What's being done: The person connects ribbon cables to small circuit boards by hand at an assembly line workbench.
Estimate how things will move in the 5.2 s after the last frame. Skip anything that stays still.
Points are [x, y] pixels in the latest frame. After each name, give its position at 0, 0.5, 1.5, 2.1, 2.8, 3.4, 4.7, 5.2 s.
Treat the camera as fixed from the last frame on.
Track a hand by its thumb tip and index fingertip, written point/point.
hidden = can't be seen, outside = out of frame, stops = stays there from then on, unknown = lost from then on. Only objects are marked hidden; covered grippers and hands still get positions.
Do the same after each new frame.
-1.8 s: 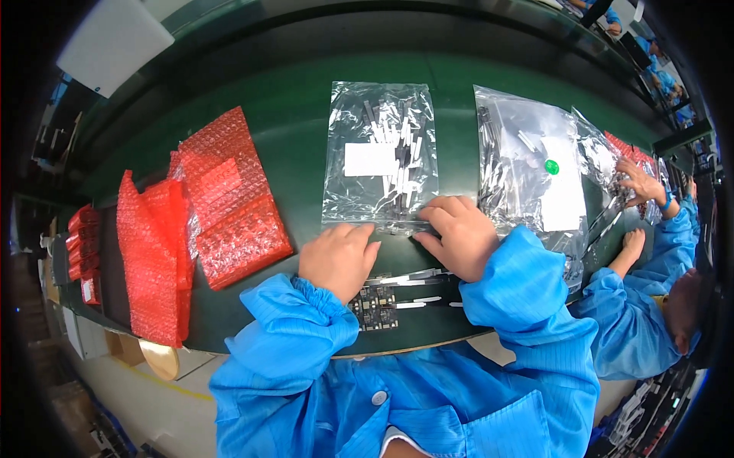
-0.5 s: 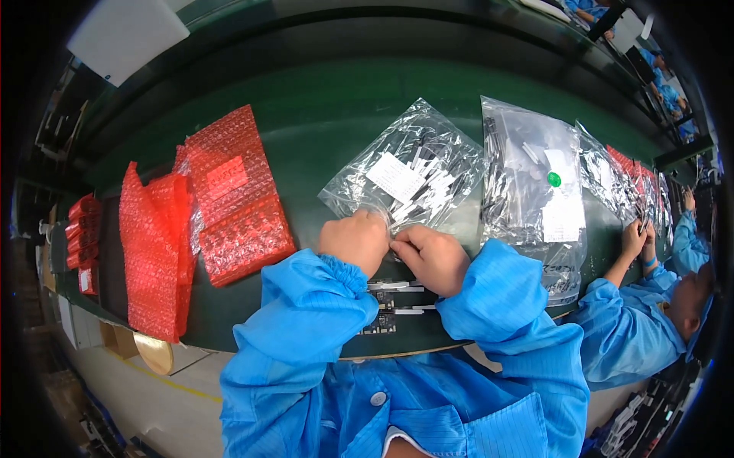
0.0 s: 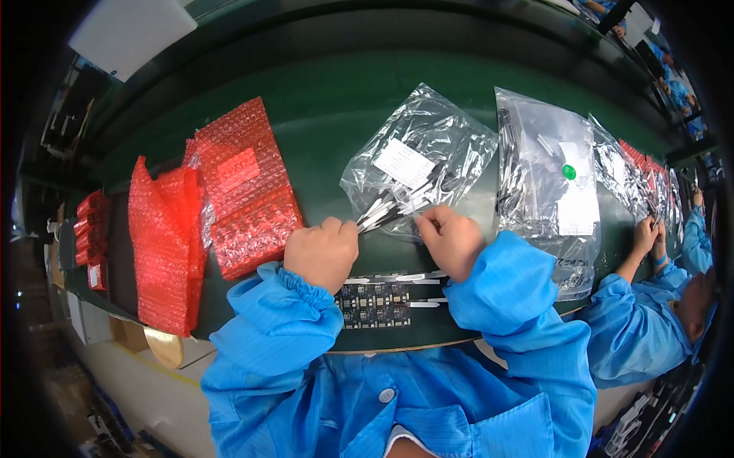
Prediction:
bunch of black and white ribbon cables: [400, 197] [394, 198] [396, 189] [380, 208] stops
black circuit board panel: [369, 305] [369, 305] [369, 305] [369, 305] [369, 305] [369, 305] [377, 300] [395, 294]
black and white ribbon cable: hidden hidden hidden hidden [333, 257] hidden hidden [477, 259]
left hand: [350, 238]/[343, 240] [349, 249]/[343, 232] [366, 229]/[357, 224] [329, 233]/[323, 226] [302, 295]/[292, 280] [297, 317]/[292, 314] [354, 334]/[359, 315] [369, 329]/[372, 305]
right hand: [417, 221]/[424, 220] [421, 223]/[428, 222] [403, 253]/[408, 241] [421, 251]/[424, 239] [419, 272]/[419, 250] [327, 326]/[324, 315] [435, 267]/[437, 257] [444, 269]/[446, 263]

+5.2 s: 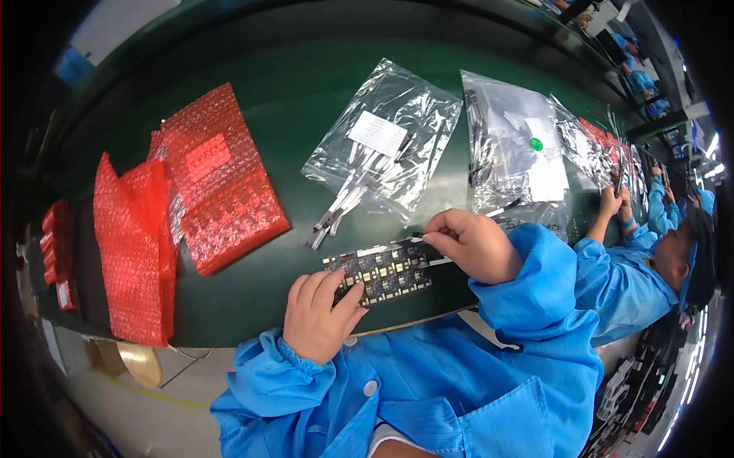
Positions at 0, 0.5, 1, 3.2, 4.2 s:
black and white ribbon cable: [459, 228] [470, 226] [465, 259] stops
left hand: [356, 313]/[357, 287] [361, 311]/[359, 287] [383, 307]/[385, 284] stops
right hand: [428, 241]/[428, 236] [415, 253]/[418, 248] [400, 280]/[406, 275] stops

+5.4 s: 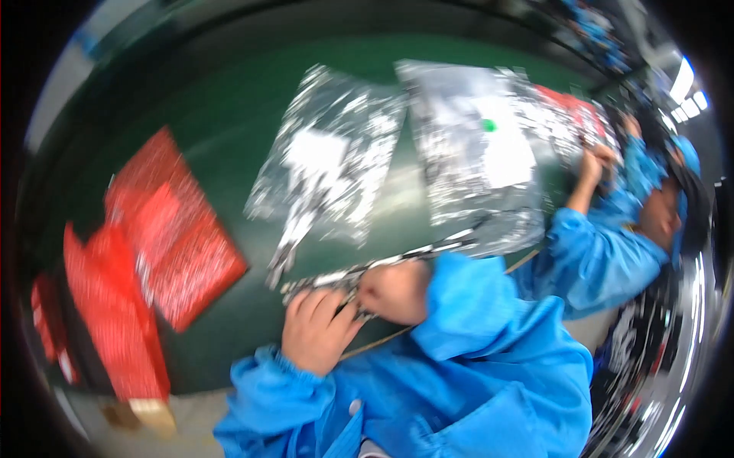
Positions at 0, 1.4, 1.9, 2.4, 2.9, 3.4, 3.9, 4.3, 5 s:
black circuit board panel: [338, 298] [339, 314] [352, 303] [360, 295] [358, 294] [358, 294] [357, 295] [349, 293] [344, 290]
black and white ribbon cable: hidden [345, 272] [587, 271] [427, 274] [416, 277] [413, 278] [412, 280] hidden hidden
left hand: [353, 327]/[353, 305] [341, 328]/[336, 307] [355, 326]/[352, 306] [375, 324]/[373, 302] [371, 323]/[370, 300] [371, 323]/[370, 299] [373, 322]/[369, 298] [366, 326]/[366, 301] [363, 324]/[363, 299]
right hand: [362, 297]/[367, 292] [361, 306]/[364, 290] [586, 278]/[596, 270] [395, 287]/[398, 281] [385, 293]/[390, 289] [384, 292]/[389, 289] [382, 290]/[387, 289] [372, 290]/[375, 287] [367, 289]/[372, 286]

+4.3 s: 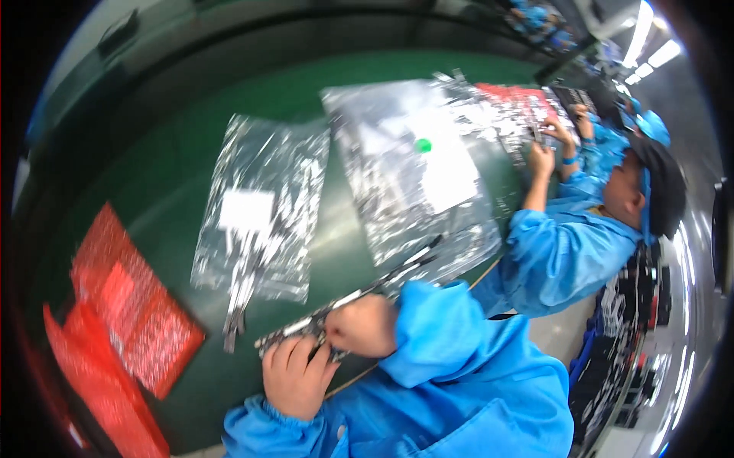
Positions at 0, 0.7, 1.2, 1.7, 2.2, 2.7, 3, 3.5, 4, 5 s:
black circuit board panel: [310, 341] [305, 338] [310, 338] [311, 339] [312, 334] [316, 341] [310, 342] [308, 342] [380, 436] [305, 351]
black and white ribbon cable: hidden hidden hidden hidden hidden [237, 313] [236, 297] [215, 306] [285, 401] [354, 328]
left hand: [332, 371]/[326, 348] [329, 368]/[323, 347] [334, 364]/[327, 346] [336, 365]/[330, 347] [335, 363]/[330, 344] [242, 342]/[226, 329] [226, 326]/[217, 311] [191, 319]/[175, 300] [230, 441]/[224, 446] [317, 378]/[312, 364]
right hand: [331, 336]/[335, 332] [327, 334]/[332, 330] [331, 336]/[335, 329] [334, 336]/[338, 328] [350, 333]/[345, 323] [373, 315]/[360, 301] [360, 323]/[355, 307] [349, 318]/[348, 300] [347, 421]/[338, 387] [328, 342]/[334, 334]

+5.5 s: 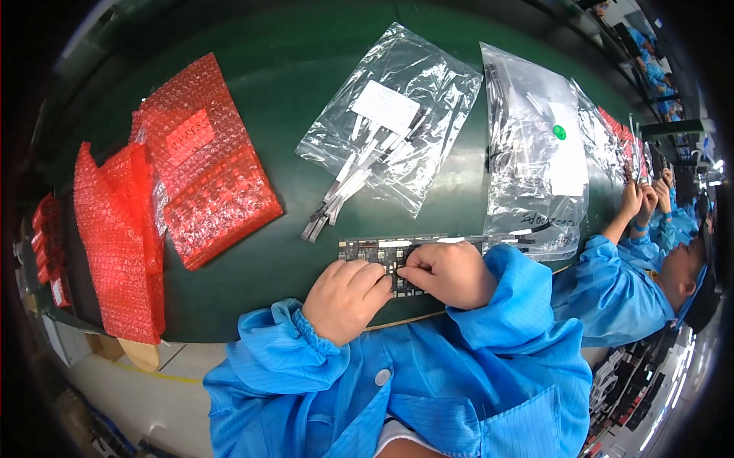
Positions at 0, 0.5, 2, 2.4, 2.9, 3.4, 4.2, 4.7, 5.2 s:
black and white ribbon cable: hidden hidden hidden hidden hidden [338, 182] [310, 251] [361, 321] [412, 269]
left hand: [383, 300]/[388, 281] [381, 300]/[387, 282] [377, 295]/[390, 278] [346, 272]/[348, 253] [310, 227]/[303, 209] [314, 204]/[313, 186] [255, 289]/[230, 240] [276, 349]/[256, 329] [361, 289]/[362, 269]
right hand: [403, 272]/[412, 269] [401, 273]/[412, 271] [403, 270]/[410, 268] [410, 280]/[417, 261] [425, 269]/[429, 249] [445, 259]/[449, 242] [402, 269]/[408, 262] [477, 237]/[481, 231] [395, 287]/[397, 262]

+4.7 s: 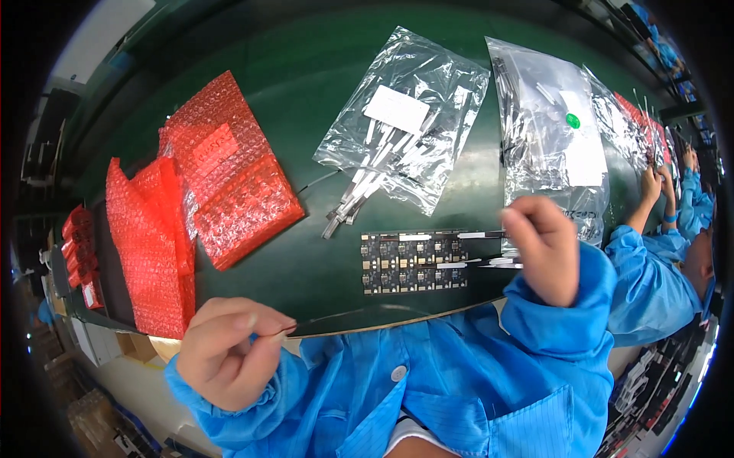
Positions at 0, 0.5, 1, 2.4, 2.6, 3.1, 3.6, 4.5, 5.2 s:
black circuit board panel: [414, 262] [414, 262] [403, 259] [400, 258] [400, 257] [401, 257] [400, 259] [400, 260] [382, 256]
black and white ribbon cable: [367, 309] [427, 264] [430, 264] [427, 263] [427, 262] [427, 262] [427, 262] hidden hidden
black and white ribbon cable: hidden hidden hidden hidden hidden hidden hidden [357, 190] [361, 309]
left hand: [289, 335]/[266, 313] [377, 284]/[377, 265] [386, 295]/[389, 278] [389, 293]/[390, 272] [390, 293]/[391, 270] [391, 291]/[391, 270] [390, 293]/[392, 271] [349, 224]/[350, 208] [353, 323]/[347, 310]
right hand: [488, 229]/[493, 223] [412, 282]/[413, 258] [411, 271]/[419, 267] [405, 262]/[412, 261] [405, 261]/[412, 260] [403, 261]/[412, 260] [402, 260]/[412, 259] [413, 268]/[413, 245] [378, 313]/[368, 289]

